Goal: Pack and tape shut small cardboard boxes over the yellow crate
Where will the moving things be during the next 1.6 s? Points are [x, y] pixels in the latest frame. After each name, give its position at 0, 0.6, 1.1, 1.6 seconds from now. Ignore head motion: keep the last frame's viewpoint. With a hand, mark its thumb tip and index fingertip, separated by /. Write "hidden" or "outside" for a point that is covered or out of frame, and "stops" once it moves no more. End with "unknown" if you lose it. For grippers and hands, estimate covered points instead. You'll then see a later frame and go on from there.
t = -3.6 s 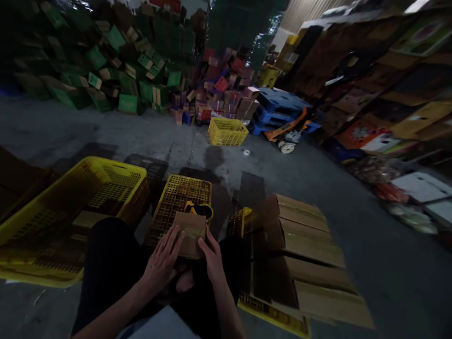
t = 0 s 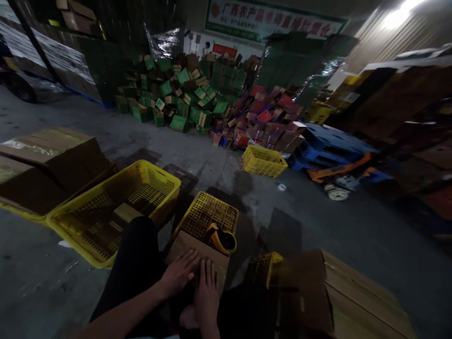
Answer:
left hand: [188, 271]/[200, 259] [180, 263]/[182, 247] [174, 250]/[180, 244] [177, 257]/[179, 241]
right hand: [202, 280]/[203, 261] [195, 275]/[200, 261] [177, 263]/[176, 246] [177, 258]/[176, 242]

